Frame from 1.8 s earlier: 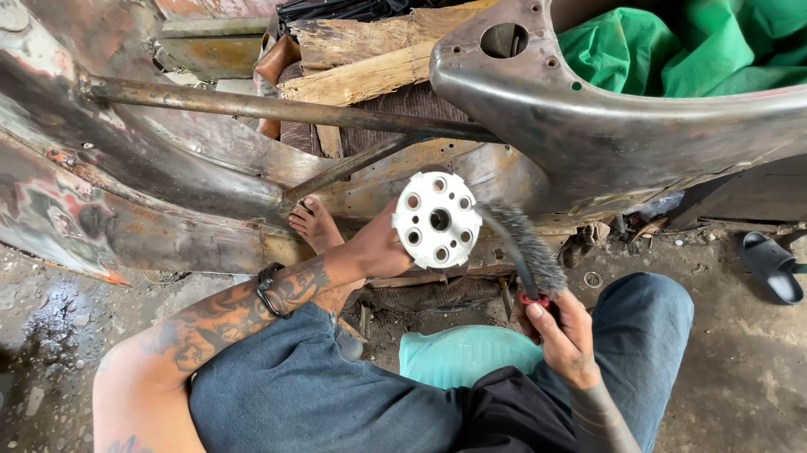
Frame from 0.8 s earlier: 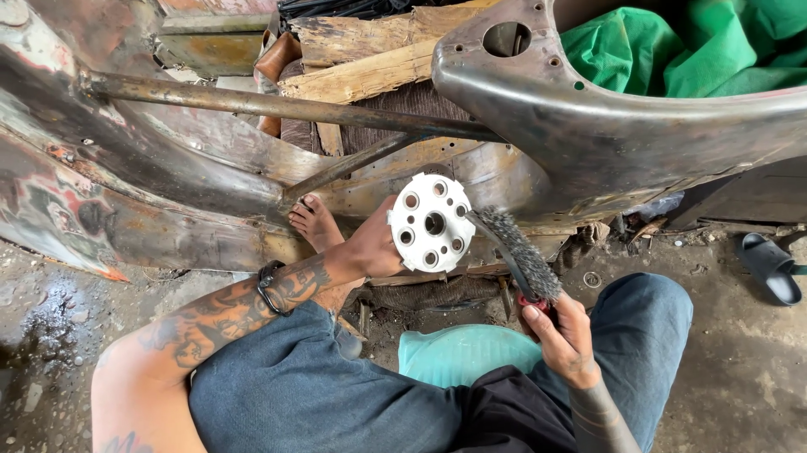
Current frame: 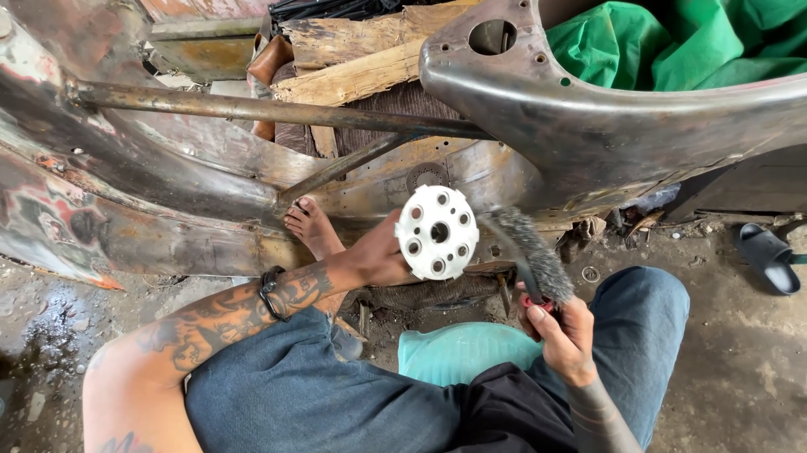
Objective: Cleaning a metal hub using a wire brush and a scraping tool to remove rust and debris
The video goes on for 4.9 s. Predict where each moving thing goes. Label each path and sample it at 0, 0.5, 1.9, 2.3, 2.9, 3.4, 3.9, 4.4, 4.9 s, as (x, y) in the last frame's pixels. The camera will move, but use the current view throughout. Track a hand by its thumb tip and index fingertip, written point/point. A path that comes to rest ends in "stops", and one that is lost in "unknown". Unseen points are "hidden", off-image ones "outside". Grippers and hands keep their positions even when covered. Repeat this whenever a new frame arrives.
round perforated metal hub: (438, 233) (420, 219) (427, 231) (444, 245) (427, 233) (444, 236) (429, 232) stops
wire brush with red handle: (533, 260) (522, 264) (520, 265) (537, 261) (515, 267) (507, 262) (495, 267) (500, 264) (511, 268)
left hand: (438, 273)/(453, 227) (426, 270)/(443, 229) (434, 272)/(451, 243) (441, 278)/(460, 242) (436, 278)/(453, 244) (443, 275)/(457, 251) (442, 275)/(455, 244) (438, 275)/(455, 238) (439, 275)/(460, 229)
right hand: (533, 307)/(520, 292) (528, 308)/(514, 290) (529, 306)/(515, 302) (533, 306)/(525, 303) (527, 306)/(516, 305) (506, 307)/(507, 316) (508, 306)/(522, 322) (511, 304)/(507, 303) (522, 304)/(538, 320)

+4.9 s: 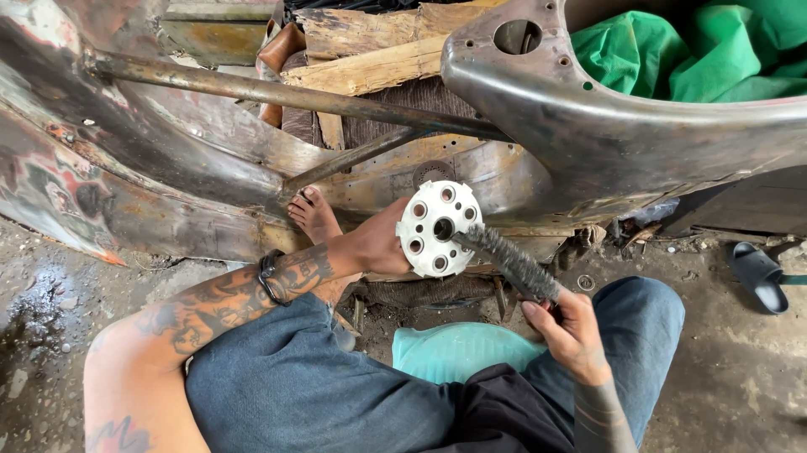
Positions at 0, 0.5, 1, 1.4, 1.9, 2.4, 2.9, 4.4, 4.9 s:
round perforated metal hub: (441, 229) (442, 228) (455, 256) (455, 254) (453, 240) (460, 257) stops
wire brush with red handle: (518, 267) (535, 268) (510, 276) (511, 265) (569, 261) (520, 287) (532, 285) (531, 287) (564, 291)
left hand: (450, 269)/(472, 224) (447, 264)/(468, 232) (454, 287)/(478, 260) (438, 279)/(450, 232) (446, 271)/(461, 240) (426, 276)/(461, 250) (420, 275)/(460, 246) (431, 277)/(444, 254) (430, 278)/(444, 258)
right hand: (527, 303)/(542, 320) (539, 307)/(532, 303) (521, 309)/(539, 325) (524, 307)/(528, 320) (560, 312)/(546, 311) (520, 328)/(508, 318) (532, 328)/(531, 331) (535, 326)/(528, 320) (563, 329)/(551, 319)

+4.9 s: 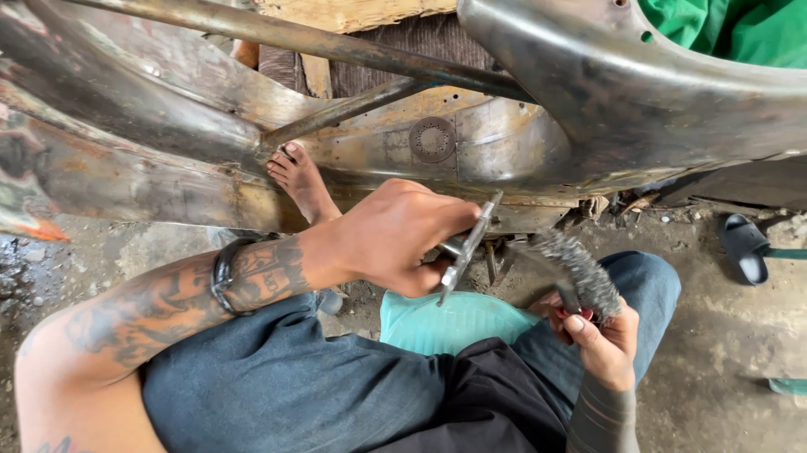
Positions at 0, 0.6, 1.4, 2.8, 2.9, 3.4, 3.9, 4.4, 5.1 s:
round perforated metal hub: (468, 248) (466, 250) (472, 311) (448, 348) (447, 346) (447, 340) (482, 253) (483, 266) (480, 266)
wire brush with red handle: (575, 276) (611, 269) (563, 270) (516, 312) (520, 312) (514, 316) (621, 294) (558, 308) (556, 312)
left hand: (432, 264)/(449, 241) (434, 263)/(444, 240) (437, 307)/(461, 286) (412, 336)/(426, 322) (413, 334)/(427, 319) (408, 334)/(420, 318) (441, 270)/(467, 261) (448, 274)/(478, 248) (450, 271)/(471, 247)
right hand: (571, 318)/(557, 304) (608, 327)/(583, 343) (569, 324)/(553, 318) (548, 336)/(567, 350) (551, 336)/(566, 348) (541, 342)/(544, 335) (608, 329)/(591, 315) (561, 340)/(555, 330) (565, 339)/(562, 328)

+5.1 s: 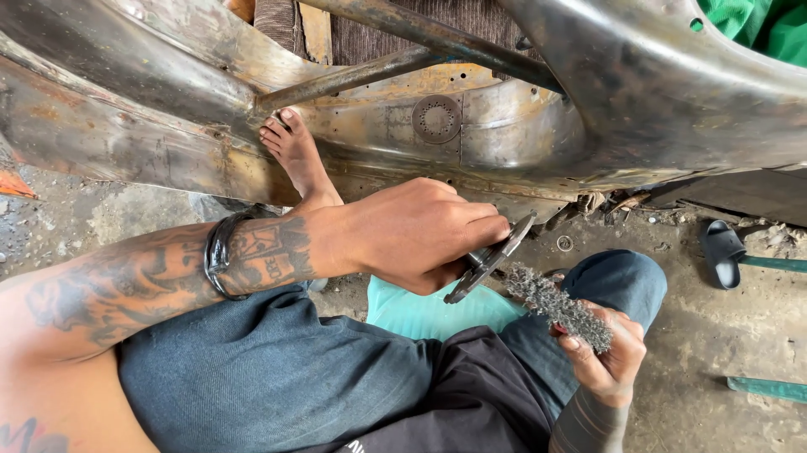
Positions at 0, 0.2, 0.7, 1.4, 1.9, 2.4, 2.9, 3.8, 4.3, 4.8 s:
round perforated metal hub: (489, 259) (489, 257) (486, 255) (486, 254) (484, 249) (486, 238) (495, 242) (498, 236) (504, 252) (504, 253)
wire brush with red handle: (556, 310) (559, 307) (560, 303) (563, 306) (571, 296) (653, 313) (569, 284) (559, 275) (582, 286) (568, 274)
left hand: (456, 262)/(481, 239) (454, 262)/(482, 238) (454, 258)/(477, 237) (455, 259)/(477, 236) (455, 256)/(480, 232) (442, 249)/(471, 238) (442, 246)/(452, 230) (448, 228)/(499, 197) (455, 241)/(504, 227) (474, 254)/(507, 229)
right hand: (565, 338)/(560, 326) (566, 338)/(561, 327) (569, 337)/(565, 326) (569, 338)/(564, 325) (577, 331)/(569, 319) (597, 332)/(580, 315) (561, 319)/(546, 300) (554, 321)/(541, 310) (565, 321)/(553, 302) (557, 314)/(548, 309)

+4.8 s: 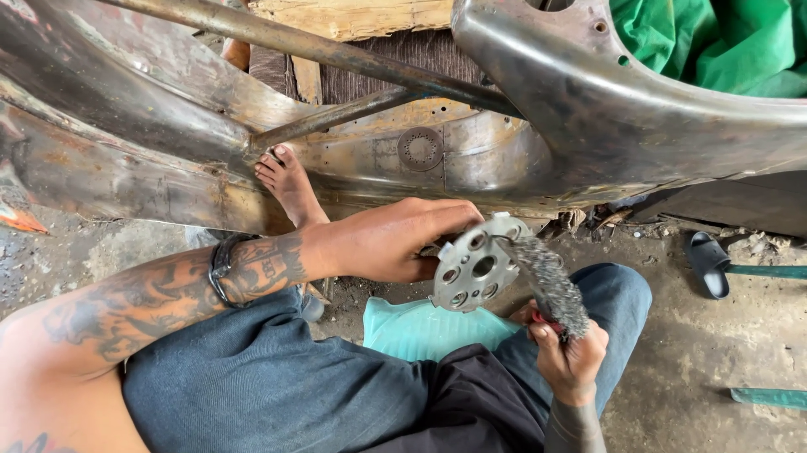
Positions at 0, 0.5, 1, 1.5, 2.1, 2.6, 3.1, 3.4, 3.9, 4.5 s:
round perforated metal hub: (480, 264) (481, 268) (471, 212) (468, 206) (474, 221) (481, 241) (481, 245) (477, 223) (470, 208) (473, 217)
wire brush with red handle: (547, 284) (565, 288) (556, 304) (537, 294) (579, 270) (578, 265) (527, 285) (521, 290) (564, 276) (572, 261)
left hand: (454, 268)/(481, 242) (449, 268)/(479, 246) (444, 231)/(465, 185) (445, 222)/(463, 175) (444, 231)/(470, 191) (452, 252)/(472, 219) (448, 253)/(475, 221) (435, 233)/(466, 183) (443, 221)/(443, 195) (447, 231)/(463, 194)
right hand: (539, 322)/(532, 320) (550, 324)/(536, 314) (548, 335)/(536, 320) (535, 330)/(529, 327) (562, 304)/(543, 298) (558, 308)/(537, 298) (517, 323)/(508, 322) (518, 328)/(513, 322) (545, 312)/(535, 300) (548, 304)/(535, 295)

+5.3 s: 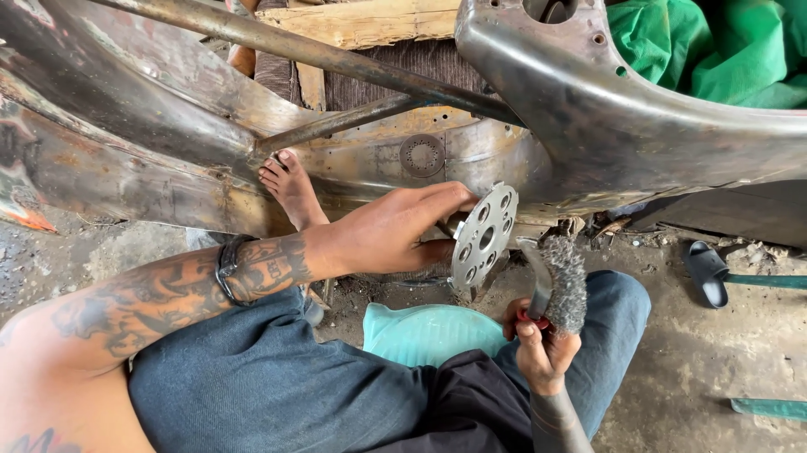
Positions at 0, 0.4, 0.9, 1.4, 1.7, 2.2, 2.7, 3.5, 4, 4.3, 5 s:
round perforated metal hub: (484, 239) (476, 241) (482, 244) (464, 245) (458, 235) (454, 230) (445, 221) (387, 214) (374, 222) (349, 216) (378, 216)
wire brush with red handle: (552, 284) (501, 260) (510, 241) (548, 243) (505, 222) (545, 226) (530, 238) (500, 224) (509, 220) (462, 228) (421, 238)
left hand: (456, 248)/(477, 208) (442, 247)/(453, 236) (477, 220)/(483, 228) (457, 200)/(458, 227) (460, 200)/(465, 212) (457, 192)/(461, 191) (446, 186)/(453, 201) (390, 187)/(385, 193) (354, 251)/(377, 215) (351, 201)/(356, 207) (356, 237)/(380, 208)
right hand: (528, 318)/(519, 308) (511, 297)/(519, 278) (504, 282)/(501, 272) (537, 288)/(523, 283) (507, 265)/(496, 270) (534, 274)/(528, 268) (521, 278)/(511, 277) (487, 266)/(509, 250) (492, 263)/(512, 264) (478, 265)/(478, 264) (438, 279)/(438, 271)

